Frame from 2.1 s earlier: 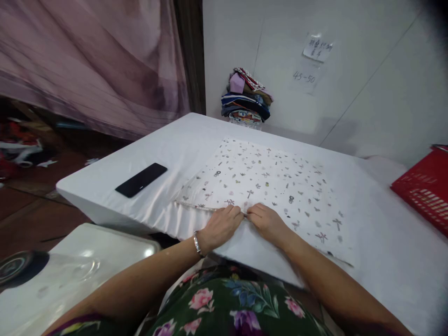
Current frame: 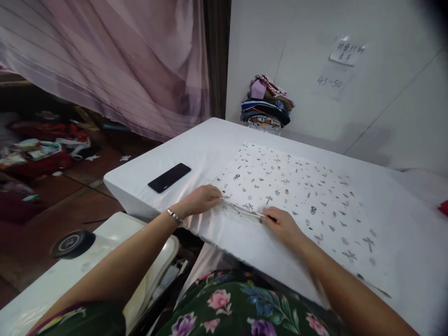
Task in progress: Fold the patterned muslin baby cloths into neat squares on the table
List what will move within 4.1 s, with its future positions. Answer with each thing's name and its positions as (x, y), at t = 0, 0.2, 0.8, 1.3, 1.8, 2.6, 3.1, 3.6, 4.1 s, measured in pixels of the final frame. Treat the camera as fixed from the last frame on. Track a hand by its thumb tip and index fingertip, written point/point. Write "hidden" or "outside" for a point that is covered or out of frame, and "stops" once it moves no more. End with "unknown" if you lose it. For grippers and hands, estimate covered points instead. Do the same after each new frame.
white patterned muslin cloth: (290, 189) (290, 189) (290, 188) (288, 186) (288, 188) (288, 191) (286, 187) (282, 183) (277, 178)
left hand: (222, 200)/(223, 203) (223, 196)/(226, 198) (222, 195)/(224, 195) (219, 200)/(222, 202) (215, 204)/(221, 202) (210, 200)/(213, 202) (209, 204)/(212, 206) (208, 202)/(211, 206) (206, 201)/(209, 206)
right hand: (263, 217)/(262, 221) (265, 215)/(261, 217) (267, 215)/(261, 214) (267, 221)/(262, 224) (264, 227)/(262, 225) (276, 231)/(261, 225) (256, 199)/(248, 189) (238, 203)/(231, 190) (234, 186)/(229, 176)

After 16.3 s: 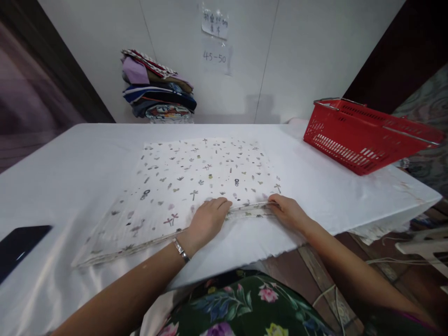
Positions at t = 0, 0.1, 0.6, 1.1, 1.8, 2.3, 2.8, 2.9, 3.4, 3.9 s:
left hand: (225, 211)/(231, 206) (230, 215)/(236, 214) (244, 212)/(244, 217) (245, 215)/(246, 218) (246, 214)/(248, 213) (243, 205)/(243, 208) (250, 214)/(249, 214) (250, 215)/(248, 216) (251, 214)/(247, 217) (246, 212)/(249, 211)
right hand: (270, 205)/(268, 205) (270, 204)/(269, 205) (268, 207)/(263, 202) (268, 212)/(262, 207) (265, 214)/(261, 214) (265, 215)/(263, 217) (265, 213)/(261, 212) (264, 212)/(260, 212) (263, 210)/(258, 206) (266, 215)/(262, 216)

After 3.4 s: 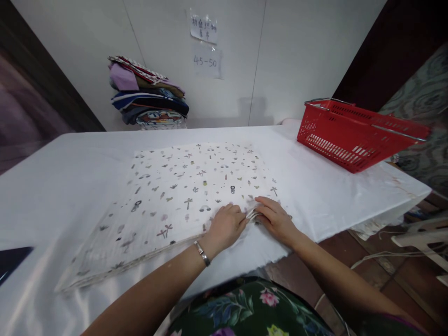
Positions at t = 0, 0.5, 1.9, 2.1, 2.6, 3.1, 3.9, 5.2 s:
left hand: (248, 221)/(244, 224) (243, 219)/(245, 218) (237, 222)/(242, 222) (238, 221)/(240, 222) (242, 222)/(240, 222) (241, 227)/(242, 227) (244, 224)/(244, 223) (249, 224)/(251, 224)
right hand: (260, 216)/(255, 212) (263, 221)/(260, 222) (261, 215)/(257, 212) (262, 215)/(258, 215) (260, 218)/(255, 211) (259, 221)/(256, 222) (259, 228)/(254, 222) (293, 214)/(282, 209)

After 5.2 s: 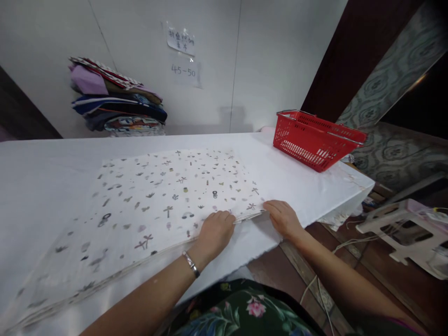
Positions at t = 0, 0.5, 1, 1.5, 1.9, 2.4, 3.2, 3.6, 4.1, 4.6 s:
right hand: (271, 212)/(261, 207) (283, 209)/(275, 202) (263, 196)/(265, 200) (277, 211)/(274, 212) (274, 214)/(269, 209) (273, 216)/(268, 216) (273, 220)/(269, 220) (274, 224)/(269, 223) (278, 216)/(276, 216) (278, 217)/(276, 218)

